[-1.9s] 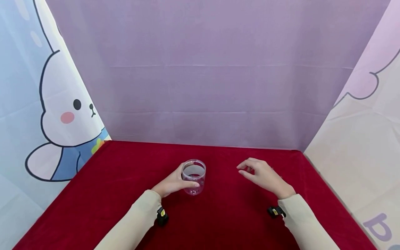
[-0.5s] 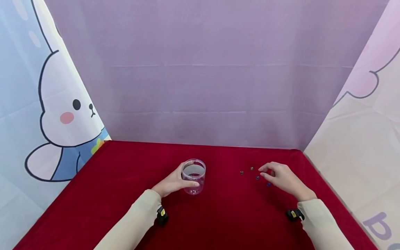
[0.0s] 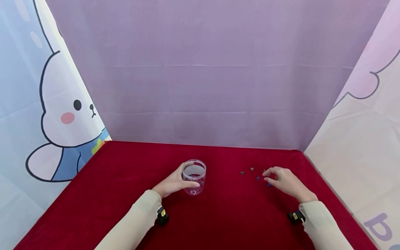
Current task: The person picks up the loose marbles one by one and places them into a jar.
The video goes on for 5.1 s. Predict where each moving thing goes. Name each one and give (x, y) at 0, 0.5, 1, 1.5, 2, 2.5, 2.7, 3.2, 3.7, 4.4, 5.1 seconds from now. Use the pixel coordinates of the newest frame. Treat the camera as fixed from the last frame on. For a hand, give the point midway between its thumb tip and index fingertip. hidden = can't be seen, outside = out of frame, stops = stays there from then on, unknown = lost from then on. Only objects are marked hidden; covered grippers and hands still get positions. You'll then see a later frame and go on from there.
dark blue marble: (268, 185) (268, 185) (268, 185) (268, 184) (268, 183) (265, 178) (262, 176) (257, 174) (248, 172) (235, 168) (221, 168)
right hand: (264, 179) (266, 184) (267, 187) (267, 186) (267, 184) (263, 179) (262, 177) (255, 175) (247, 173) (234, 171) (219, 170)

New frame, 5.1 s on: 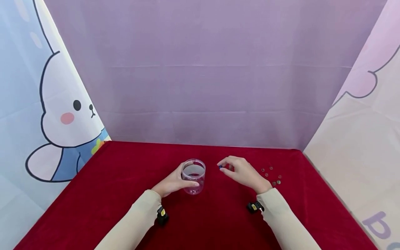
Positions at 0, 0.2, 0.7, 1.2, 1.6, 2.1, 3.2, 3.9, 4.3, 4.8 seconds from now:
dark blue marble: (221, 167) (216, 167) (207, 166) (204, 166) (202, 167) (202, 186) stops
right hand: (219, 169) (214, 169) (205, 168) (202, 168) (201, 169) (202, 169) (220, 171) (241, 173) (251, 174) (260, 175)

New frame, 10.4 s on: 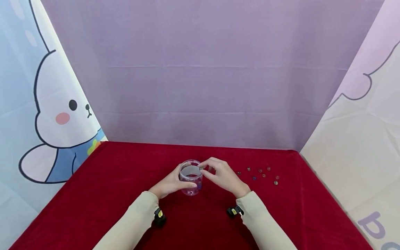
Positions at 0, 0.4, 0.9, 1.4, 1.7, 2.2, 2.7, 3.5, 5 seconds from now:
right hand: (199, 171) (195, 173) (196, 173) (201, 171) (206, 171) (219, 172) (233, 173) (248, 173) (253, 178)

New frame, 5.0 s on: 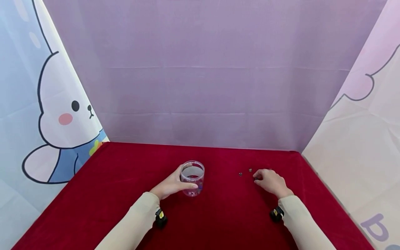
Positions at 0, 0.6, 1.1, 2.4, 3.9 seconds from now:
blue glass marble: (256, 179) (255, 179) (252, 177) (237, 169) (202, 168)
right hand: (253, 180) (253, 180) (251, 178) (235, 171) (200, 170)

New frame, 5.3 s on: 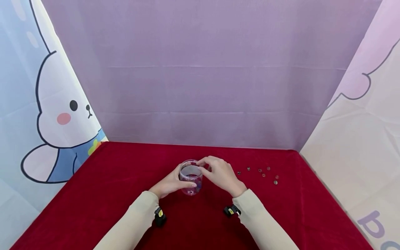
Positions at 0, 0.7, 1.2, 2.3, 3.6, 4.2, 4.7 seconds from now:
right hand: (196, 168) (210, 167) (226, 168) (260, 172) (274, 179) (274, 183) (274, 183)

